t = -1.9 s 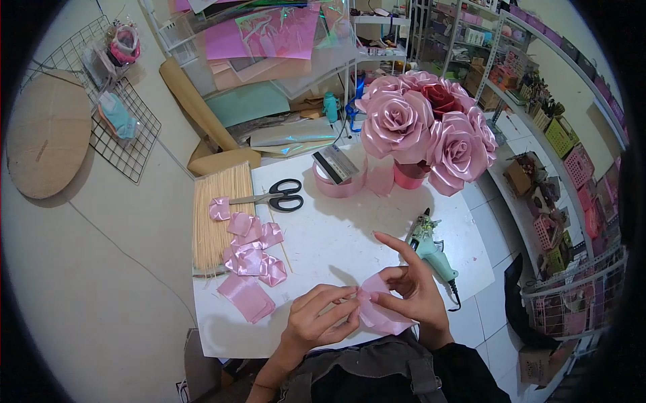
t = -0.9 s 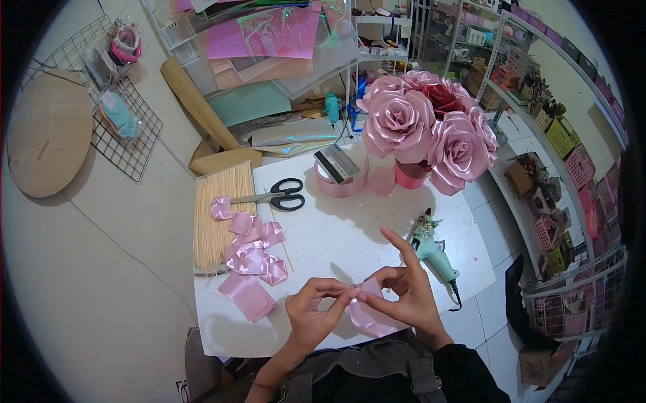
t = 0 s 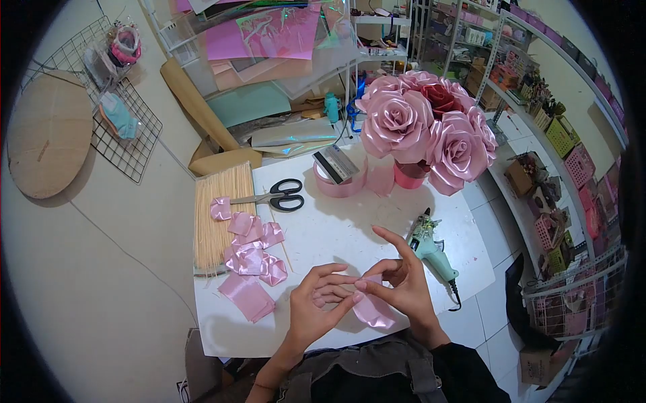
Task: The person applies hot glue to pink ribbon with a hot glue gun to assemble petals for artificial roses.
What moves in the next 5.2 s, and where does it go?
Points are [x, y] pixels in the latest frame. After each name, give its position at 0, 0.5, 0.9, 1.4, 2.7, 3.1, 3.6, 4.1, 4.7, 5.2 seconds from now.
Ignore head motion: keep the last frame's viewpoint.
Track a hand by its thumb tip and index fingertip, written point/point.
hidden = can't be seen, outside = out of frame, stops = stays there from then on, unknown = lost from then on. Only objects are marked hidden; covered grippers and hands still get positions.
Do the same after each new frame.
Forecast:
mint green hot glue gun: [429, 250] [422, 242] [421, 244] [458, 261] [400, 288] [401, 287] [398, 276] [394, 295] [390, 293] [391, 290]
pink satin ribbon piece: [372, 304] [338, 291] [323, 288] [338, 281] [334, 275] [326, 265] [312, 260] [341, 281] stops
left hand: [357, 295]/[345, 268] [332, 279]/[322, 270] [315, 270]/[311, 266] [325, 272]/[327, 264] [327, 286]/[321, 255] [317, 282]/[305, 249] [310, 276]/[298, 248] [337, 285]/[330, 263] [336, 285]/[333, 265] [336, 286]/[334, 267]
right hand: [360, 286]/[376, 229] [422, 252]/[433, 224] [431, 267]/[439, 234] [434, 281]/[426, 262] [383, 309]/[392, 270] [374, 315]/[374, 296] [386, 296]/[380, 284] [373, 315]/[382, 298] [372, 314]/[379, 299] [374, 309]/[381, 298]

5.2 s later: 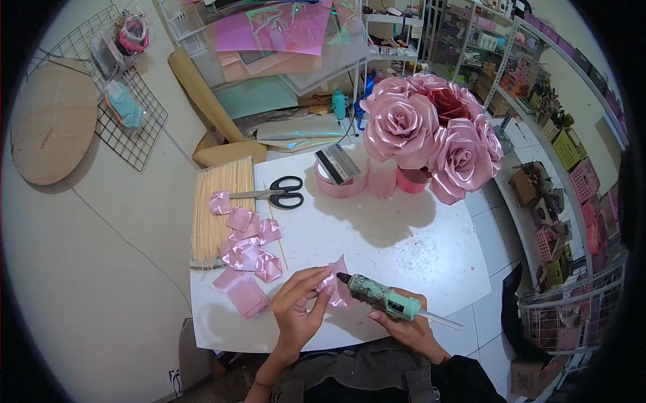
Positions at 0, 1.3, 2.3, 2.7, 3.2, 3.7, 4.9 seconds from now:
mint green hot glue gun: [384, 297] [411, 274] [409, 259] stops
pink satin ribbon piece: [334, 283] [332, 283] [346, 304] [344, 303] [342, 304] [344, 308] [323, 283]
left hand: [330, 289]/[329, 270] [322, 286]/[314, 265] [335, 290]/[341, 281] [338, 295]/[340, 284] [337, 289]/[332, 278] [339, 291]/[329, 270] [308, 278]/[290, 268]
right hand: [365, 315]/[374, 304] [399, 289]/[409, 277] [355, 284]/[353, 275] [351, 290]/[350, 278] [349, 291]/[350, 270] [349, 293]/[349, 269] [330, 309]/[346, 253]

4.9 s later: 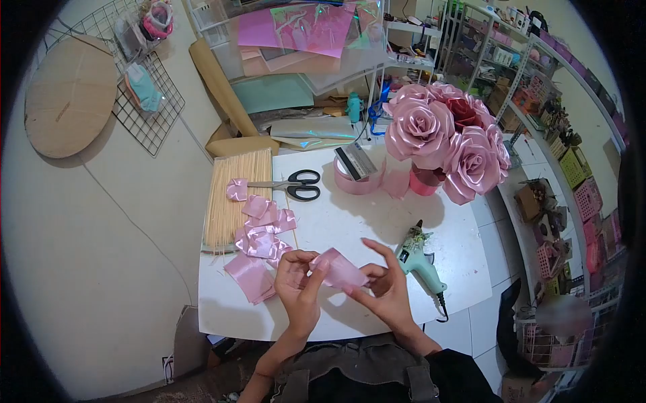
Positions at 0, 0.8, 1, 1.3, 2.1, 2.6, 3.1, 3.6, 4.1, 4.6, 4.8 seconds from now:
pink satin ribbon piece: [338, 270] [362, 290] [364, 293] [361, 294] [359, 296] [358, 298] [335, 276] [351, 295] [267, 271] stops
pink satin ribbon piece: [250, 277] [250, 277] [250, 277] [250, 277] [250, 277] [250, 277] [250, 277] [250, 277] [242, 269] [236, 257] [255, 268]
left hand: [325, 264]/[308, 254] [353, 293]/[355, 264] [353, 287]/[356, 268] [353, 282]/[355, 273] [352, 283]/[354, 277] [349, 282]/[349, 278] [315, 267]/[317, 264] [317, 278]/[321, 267] [244, 274]/[228, 264] [217, 258]/[211, 249] [244, 266]/[235, 253]
right hand: [343, 296]/[361, 243] [373, 283]/[370, 268] [377, 283]/[369, 275] [373, 284]/[366, 276] [363, 284]/[365, 268] [365, 281]/[366, 264] [345, 285]/[350, 256] [355, 281]/[354, 265] [368, 280]/[372, 246] [423, 281]/[432, 252] [427, 281]/[434, 255]

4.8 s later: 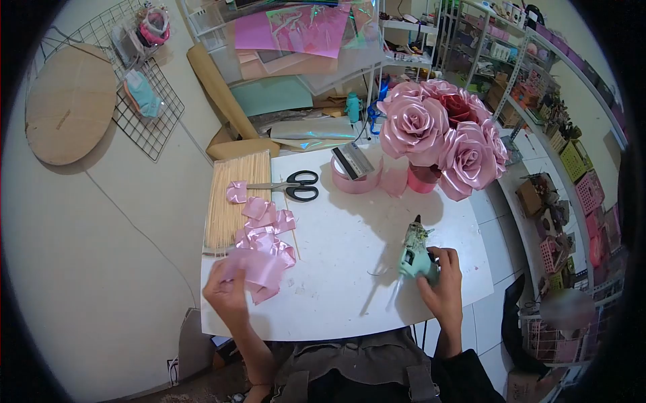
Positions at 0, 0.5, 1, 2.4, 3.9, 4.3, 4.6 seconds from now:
mint green hot glue gun: [417, 256] [434, 273] [423, 287] [419, 295] [437, 243] stops
pink satin ribbon piece: [254, 268] [377, 312] [350, 275] [339, 263] [379, 285] [376, 291] [379, 299]
left hand: [243, 267]/[234, 253] [378, 309]/[368, 278] [341, 278]/[343, 258] [332, 277]/[326, 248] [371, 299]/[368, 260] [372, 302]/[371, 263] [373, 308]/[374, 270]
right hand: [426, 279]/[433, 252] [390, 296]/[398, 280] [396, 307]/[405, 292] [392, 314]/[408, 306] [393, 287]/[398, 257] [393, 288]/[393, 271] [393, 292]/[391, 279]

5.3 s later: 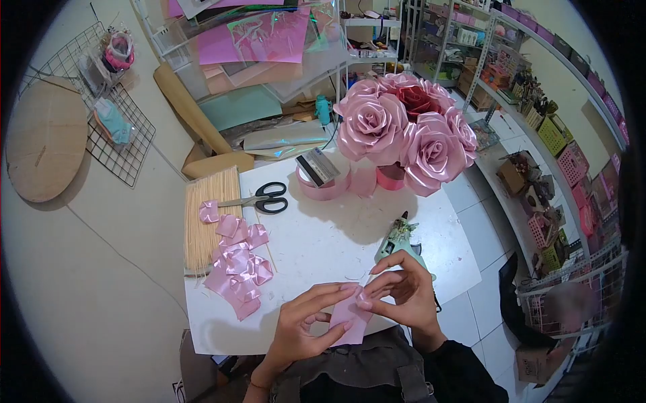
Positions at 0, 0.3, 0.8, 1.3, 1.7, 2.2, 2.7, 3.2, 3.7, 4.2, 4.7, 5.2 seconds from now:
pink satin ribbon piece: [350, 316] [348, 319] [337, 303] [332, 294] [332, 292] [332, 292] [327, 289] [327, 283] [328, 285] [324, 282] [322, 286] [342, 286]
left hand: [347, 323]/[350, 289] [346, 326]/[349, 290] [338, 312]/[328, 271] [335, 302]/[311, 264] [335, 301]/[311, 270] unknown
right hand: [365, 304]/[375, 273] [362, 302]/[372, 275] [375, 291]/[375, 250] [354, 321]/[352, 272] [349, 312]/[350, 274] [348, 307]/[349, 276] [352, 309]/[351, 274] [346, 302]/[347, 271] [349, 298]/[350, 268] [349, 295]/[351, 266] [352, 291]/[356, 257] [384, 263]/[396, 229]

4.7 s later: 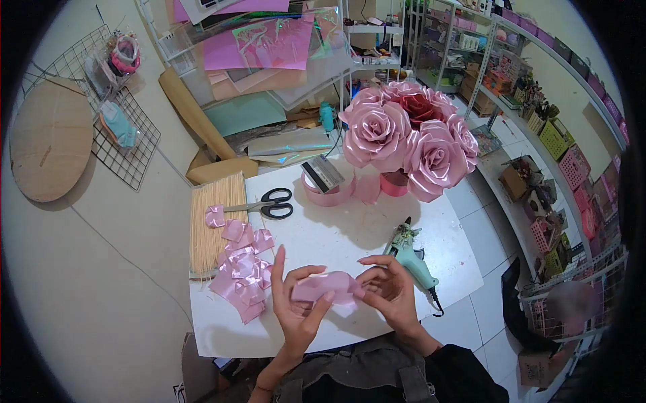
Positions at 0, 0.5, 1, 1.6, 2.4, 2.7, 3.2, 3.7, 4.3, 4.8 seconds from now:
mint green hot glue gun: [407, 254] [407, 254] [408, 267] [372, 300] [388, 301] [371, 313] [385, 293] [396, 262] [399, 257] [399, 257]
pink satin ribbon piece: [327, 289] [346, 290] [330, 278] [332, 280] [324, 278] [321, 277] [324, 280] [344, 297] [355, 307] [356, 309]
left hand: [331, 293]/[281, 250] [344, 298]/[331, 259] [317, 281]/[316, 268] [321, 283]/[319, 271] [310, 281]/[304, 269] [306, 281]/[301, 270] [308, 279]/[301, 269] [334, 294]/[330, 273] [351, 302]/[347, 281] [348, 296]/[347, 284]
right hand: [357, 294]/[361, 261] [388, 267]/[399, 234] [409, 282]/[413, 264] [352, 314]/[363, 302] [370, 314]/[382, 304] [357, 330]/[368, 318] [372, 306]/[385, 302] [405, 274]/[410, 250] [365, 282]/[360, 275] [362, 284]/[358, 280]

